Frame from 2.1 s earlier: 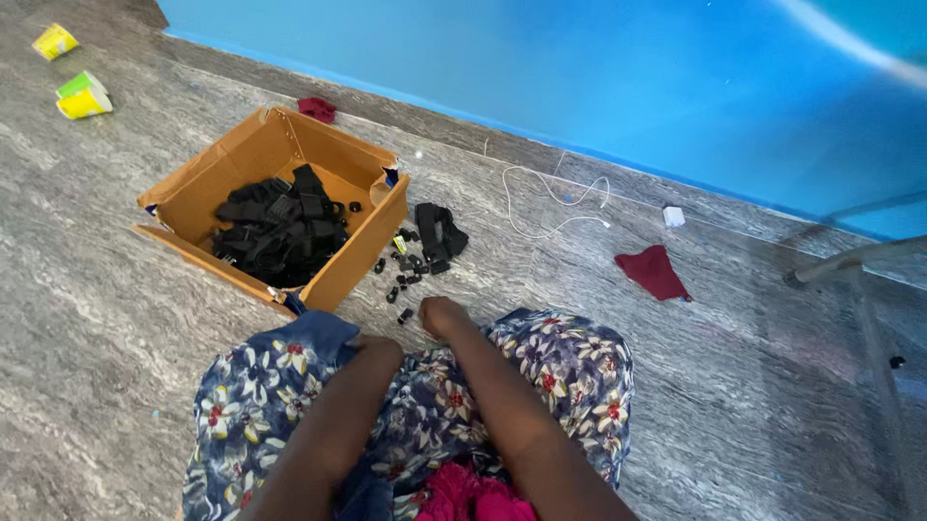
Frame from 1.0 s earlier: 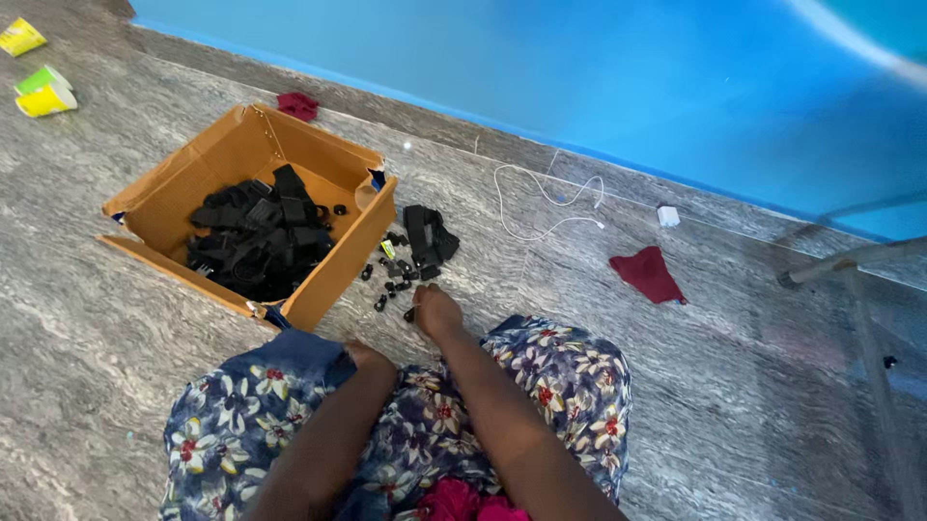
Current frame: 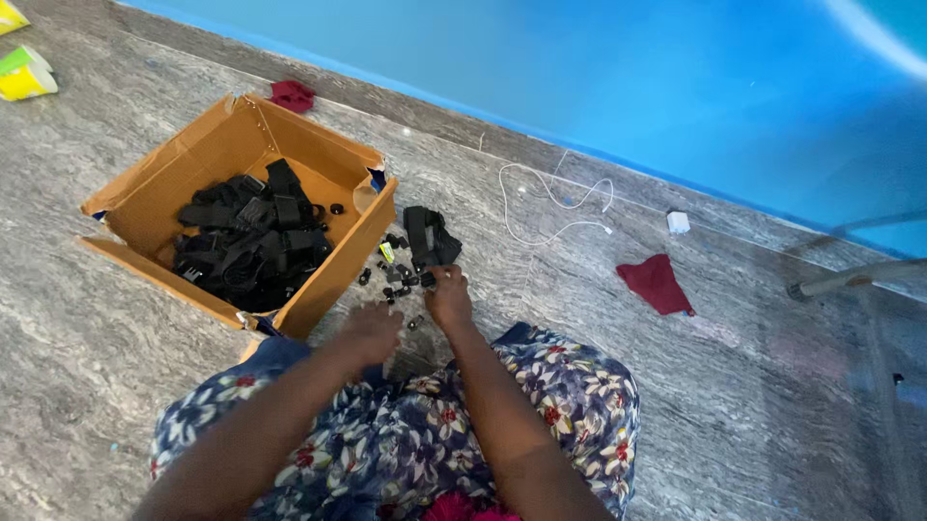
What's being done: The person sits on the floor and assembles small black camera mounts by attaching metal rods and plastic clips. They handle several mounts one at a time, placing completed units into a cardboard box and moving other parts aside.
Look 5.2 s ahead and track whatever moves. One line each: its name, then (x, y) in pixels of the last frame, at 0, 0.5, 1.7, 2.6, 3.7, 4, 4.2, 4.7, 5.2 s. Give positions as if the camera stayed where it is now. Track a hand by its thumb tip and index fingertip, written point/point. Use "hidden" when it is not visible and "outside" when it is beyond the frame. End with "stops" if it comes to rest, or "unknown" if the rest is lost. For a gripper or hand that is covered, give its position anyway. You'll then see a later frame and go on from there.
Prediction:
black elastic head strap: (430, 237) (430, 237) (430, 237) (434, 238) (373, 279) (392, 275) (402, 251) (377, 252) (381, 273)
small yellow-green packet: (387, 252) (385, 250) hidden (587, 254) stops
left hand: (388, 347)/(391, 322) (373, 302)/(372, 290) (363, 280)/(365, 270) (369, 280)/(370, 271) (372, 261)/(370, 260) (389, 287)/(382, 257) (374, 282)/(368, 249) (361, 258)/(343, 234) (383, 275)/(368, 242)
right hand: (430, 296)/(429, 270) (403, 274)/(395, 253) (516, 258)/(511, 249) (449, 232)/(455, 226) (399, 275)/(397, 241) (412, 251)/(417, 238) (437, 235)/(442, 234) (409, 253)/(419, 249) (395, 264)/(392, 248)

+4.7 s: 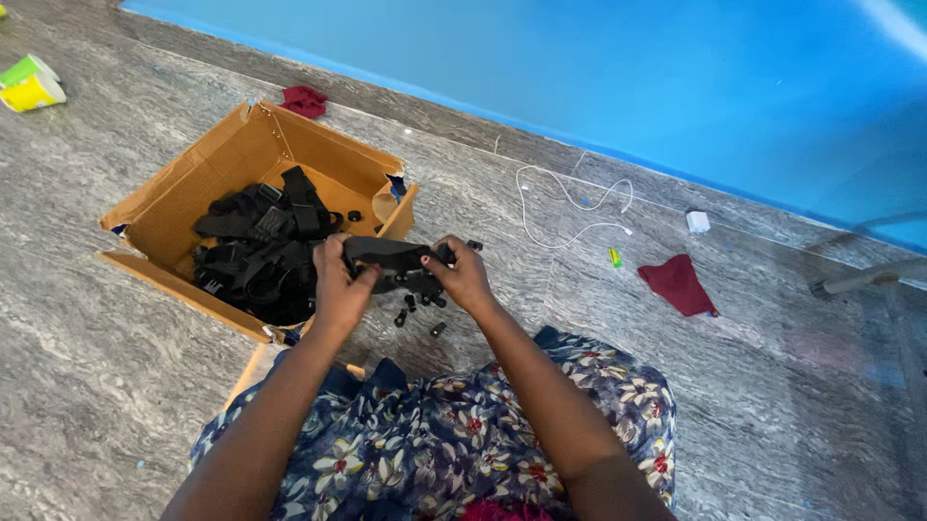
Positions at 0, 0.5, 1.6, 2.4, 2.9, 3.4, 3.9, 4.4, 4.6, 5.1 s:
black elastic head strap: (391, 259) (397, 282) (396, 279) (400, 280) (399, 276) (402, 287) (400, 296) (414, 279) (422, 283) (422, 267)
left hand: (374, 266)/(355, 242) (401, 285)/(383, 250) (402, 280)/(396, 264) (394, 275)/(403, 272) (382, 268)/(366, 279) (397, 270)/(391, 289) (395, 270)/(399, 282) (412, 283)/(402, 277) (430, 315)/(412, 281) (415, 302)/(400, 274)
right hand: (423, 259)/(433, 254) (411, 272)/(407, 255) (413, 286)/(411, 269) (418, 279)/(417, 264) (426, 254)/(425, 249) (422, 276)/(404, 258) (417, 295)/(403, 264) (432, 269)/(427, 244) (443, 260)/(434, 240) (456, 248)/(463, 241)

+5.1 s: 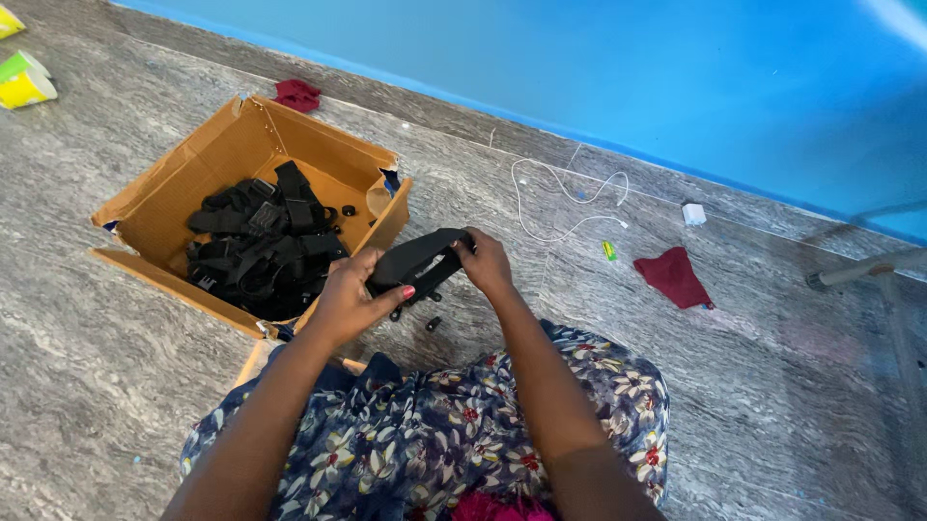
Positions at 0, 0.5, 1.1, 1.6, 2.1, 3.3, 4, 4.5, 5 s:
black elastic head strap: (419, 262) (389, 266) (376, 277) (236, 230) (234, 258) stops
small black plastic clip: (469, 239) (469, 239) (469, 239) (469, 239) (462, 244) (362, 242) (371, 236) (364, 237) (340, 233)
left hand: (411, 297)/(396, 269) (365, 268)/(351, 232) (356, 258)/(336, 241) (298, 256)/(266, 222) (348, 279)/(335, 253) (368, 252)/(366, 235) (360, 249)/(358, 233) (358, 247)/(357, 233) (340, 245)/(335, 232)
right hand: (453, 243)/(460, 236) (423, 257)/(428, 257) (422, 268)/(417, 257) (475, 265)/(474, 249) (468, 269)/(464, 251) (387, 249)/(385, 250) (395, 260)/(381, 237) (405, 249)/(396, 249) (441, 230)/(448, 230)

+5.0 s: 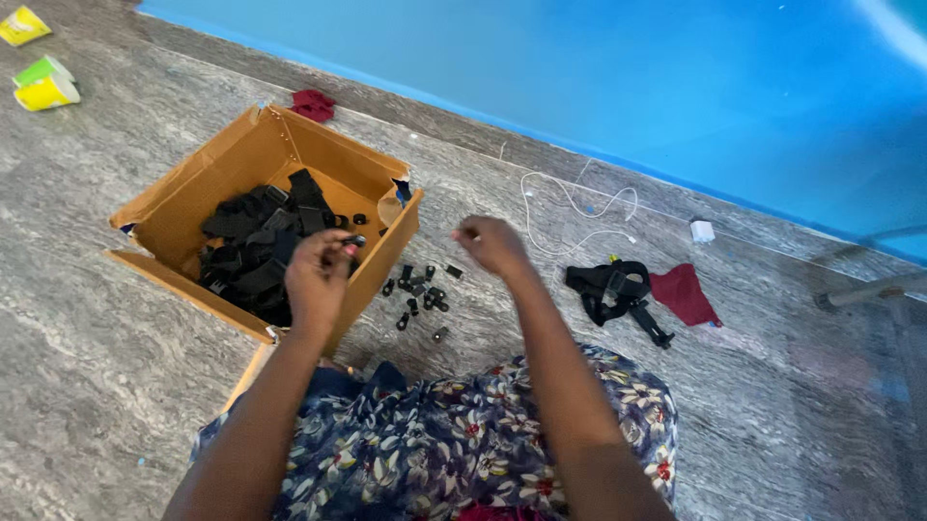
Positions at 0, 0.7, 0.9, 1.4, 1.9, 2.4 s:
black head strap with phone mount: (614, 294) (563, 300) (491, 274) (445, 262) (408, 241) (409, 265)
small black plastic clip: (353, 242) (327, 241) hidden hidden hidden hidden
left hand: (351, 250)/(346, 237) (340, 253)/(328, 229) (357, 259)/(352, 237) (445, 340)/(435, 265) (370, 259)/(373, 241) (381, 257)/(397, 269)
right hand: (452, 236)/(458, 236) (541, 287)/(551, 284) (499, 255)/(501, 253) (462, 217)/(451, 201) (441, 233)/(442, 212) (436, 276)/(427, 239)

